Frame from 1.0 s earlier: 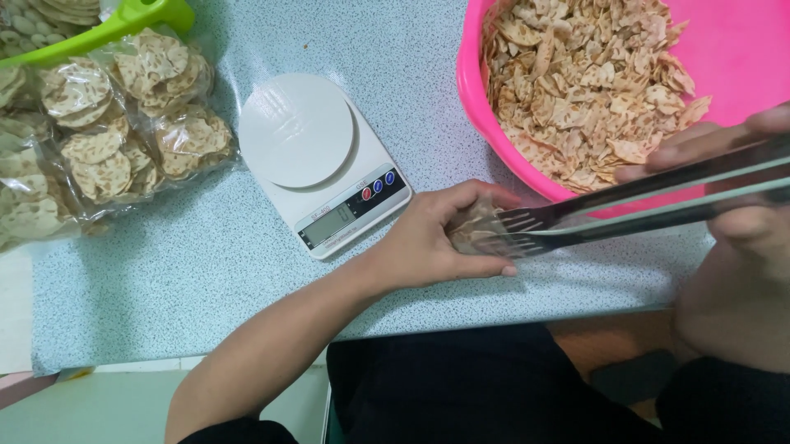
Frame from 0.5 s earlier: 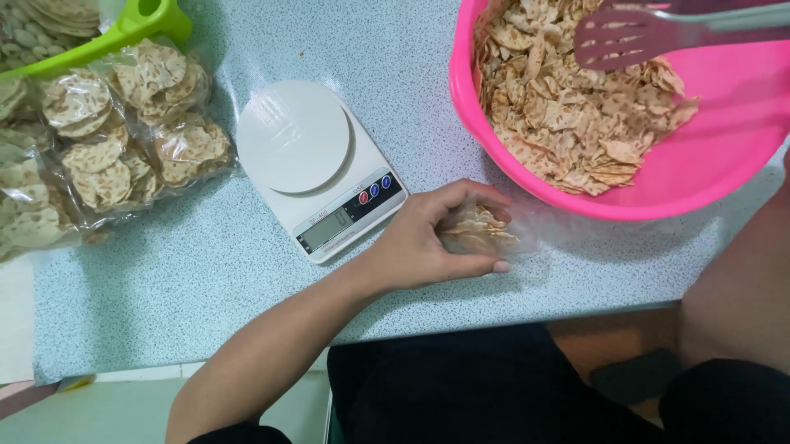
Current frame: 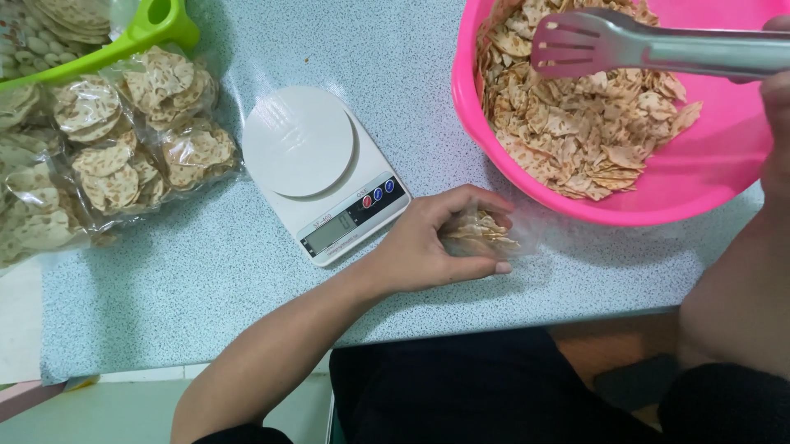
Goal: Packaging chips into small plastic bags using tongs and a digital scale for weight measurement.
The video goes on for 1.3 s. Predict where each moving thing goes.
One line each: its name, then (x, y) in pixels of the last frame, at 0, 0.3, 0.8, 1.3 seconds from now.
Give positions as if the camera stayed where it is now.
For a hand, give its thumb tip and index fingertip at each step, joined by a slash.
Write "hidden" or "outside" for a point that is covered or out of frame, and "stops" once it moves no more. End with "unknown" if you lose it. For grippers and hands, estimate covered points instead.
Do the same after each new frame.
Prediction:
metal tongs with pale green grip: (667, 49) (670, 52) (658, 82) (656, 86)
right hand: outside/(766, 33) (749, 68)/(747, 34) (744, 94)/(726, 54) (734, 88)/(716, 96)

